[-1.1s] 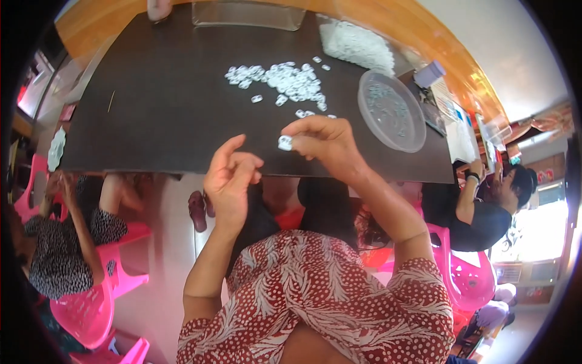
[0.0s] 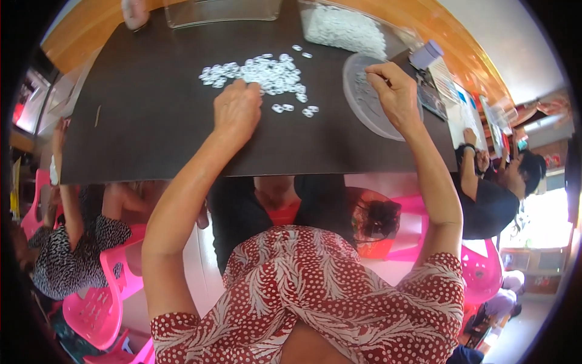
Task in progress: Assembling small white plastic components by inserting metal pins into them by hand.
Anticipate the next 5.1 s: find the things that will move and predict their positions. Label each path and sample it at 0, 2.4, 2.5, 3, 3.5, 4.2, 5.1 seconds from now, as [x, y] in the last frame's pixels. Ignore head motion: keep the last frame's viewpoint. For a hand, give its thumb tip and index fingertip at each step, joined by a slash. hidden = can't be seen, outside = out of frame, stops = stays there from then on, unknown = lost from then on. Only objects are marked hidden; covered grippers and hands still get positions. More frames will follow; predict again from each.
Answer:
white two-hole plastic piece: hidden [259, 150] [254, 153] [248, 157] [249, 148] [253, 156] [243, 157]
left hand: [254, 100]/[251, 96] [250, 149]/[252, 144] [249, 150]/[251, 143] [249, 157]/[248, 148] [245, 147]/[250, 147] [248, 157]/[251, 151] [244, 159]/[245, 155]
right hand: [373, 76]/[371, 72] [371, 93]/[375, 97] [373, 91]/[375, 94] [370, 94]/[369, 92] [375, 92]/[375, 88] [265, 154]/[260, 141] [255, 158]/[251, 146]

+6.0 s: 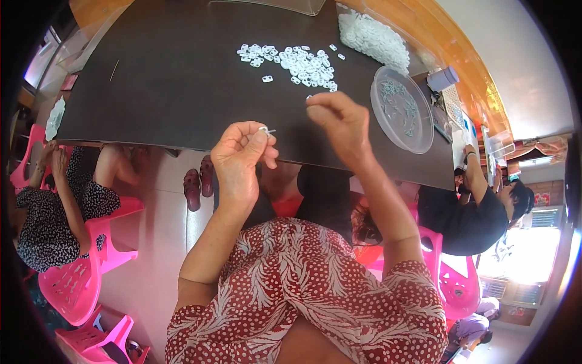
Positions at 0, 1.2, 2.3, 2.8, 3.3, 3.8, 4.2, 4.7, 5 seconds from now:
white two-hole plastic piece: hidden [297, 118] [284, 134] [277, 129] [279, 126] [273, 129] [269, 132] stops
right hand: [314, 112]/[310, 103] [315, 97]/[310, 89] [290, 137]/[290, 129] [283, 127]/[278, 120] [286, 121]/[278, 116] [278, 126]/[272, 120] [277, 130]/[271, 123] [278, 132]/[272, 128] [276, 141]/[271, 130]

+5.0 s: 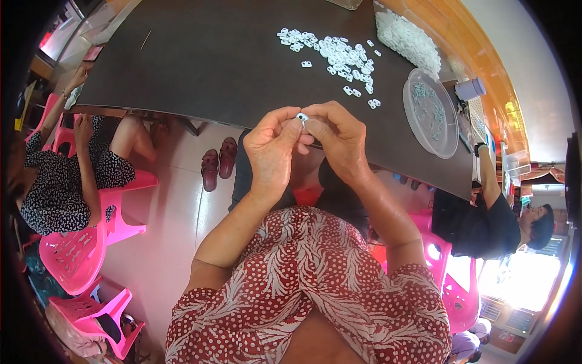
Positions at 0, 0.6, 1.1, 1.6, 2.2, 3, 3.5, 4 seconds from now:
white two-hole plastic piece: [303, 125] [303, 128] [299, 132] [297, 136] [300, 139] [385, 89] hidden hidden
white two-hole plastic piece: [302, 117] [302, 121] [299, 123] [296, 128] [299, 133] [387, 86] hidden hidden
left hand: [297, 120]/[301, 110] [293, 120]/[295, 114] [291, 127]/[292, 112] [284, 131]/[289, 121] [288, 135]/[292, 129] [299, 70]/[304, 67] [299, 71]/[301, 69] [297, 91]/[294, 85]
right hand: [311, 126]/[307, 115] [303, 137]/[306, 115] [300, 141]/[303, 119] [295, 143]/[301, 122] [298, 141]/[306, 127] [386, 90]/[388, 81] [470, 30]/[473, 28] [424, 111]/[424, 105]

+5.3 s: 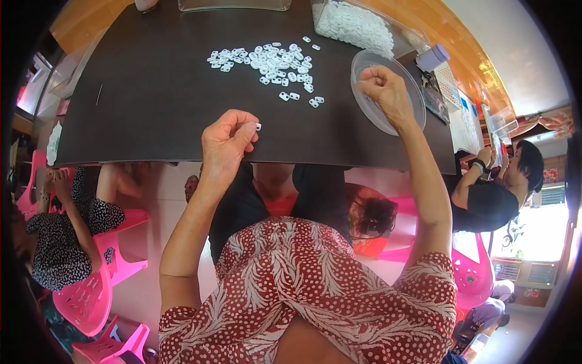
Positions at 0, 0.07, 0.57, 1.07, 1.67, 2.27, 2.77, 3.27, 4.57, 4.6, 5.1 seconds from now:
white two-hole plastic piece: [257, 126] [259, 125] [255, 124] [256, 123] hidden hidden [256, 108] [242, 115] [233, 126] stops
left hand: [253, 121]/[257, 121] [254, 121]/[258, 121] [251, 122]/[256, 121] [253, 120]/[257, 120] [266, 97]/[270, 93] [257, 90]/[257, 95] [256, 95]/[257, 102] [247, 115]/[249, 110] [235, 126]/[237, 122] stops
right hand: [360, 83]/[362, 80] [345, 82]/[347, 77] [307, 78]/[304, 74] [295, 86]/[298, 85] [277, 94]/[279, 99] [283, 86]/[286, 83] [267, 102]/[266, 95] [261, 112]/[259, 111] [252, 127]/[252, 126] stops

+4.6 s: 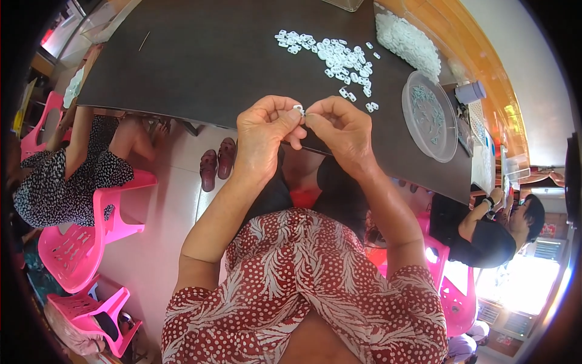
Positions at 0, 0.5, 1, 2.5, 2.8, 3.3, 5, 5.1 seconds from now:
right hand: [312, 116]/[311, 115] [310, 117]/[309, 114] [309, 119]/[308, 116] [306, 117]/[303, 121] [336, 95]/[333, 93] [356, 76]/[361, 76] [313, 108]/[311, 105] [312, 109]/[310, 105]

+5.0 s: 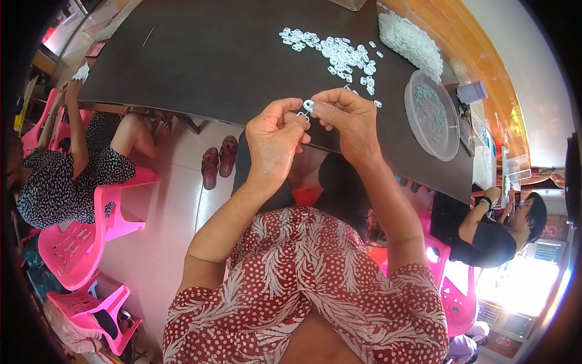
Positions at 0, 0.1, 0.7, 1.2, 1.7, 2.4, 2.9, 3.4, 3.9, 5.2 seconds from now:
white two-hole plastic piece: [303, 116] [302, 115] [303, 118] [308, 120] [307, 123] [304, 125] [303, 130] [304, 127] [351, 91] hidden
white two-hole plastic piece: [309, 106] [308, 107] [306, 111] [310, 111] [308, 114] [303, 118] [301, 124] [302, 123] [352, 89] hidden
left hand: [301, 116]/[302, 103] [300, 115]/[302, 103] [300, 113]/[304, 100] [300, 115]/[306, 103] [299, 116]/[305, 105] [294, 122]/[297, 113] [290, 128]/[295, 118] [291, 124]/[295, 122] [304, 109]/[306, 93] [317, 78]/[318, 74]
right hand: [318, 104]/[315, 101] [317, 105]/[314, 102] [312, 119]/[310, 109] [312, 126]/[313, 109] [311, 130]/[312, 112] [305, 131]/[310, 114] [301, 134]/[309, 118] [305, 127]/[309, 118] [360, 94]/[363, 85] [351, 85]/[350, 80]

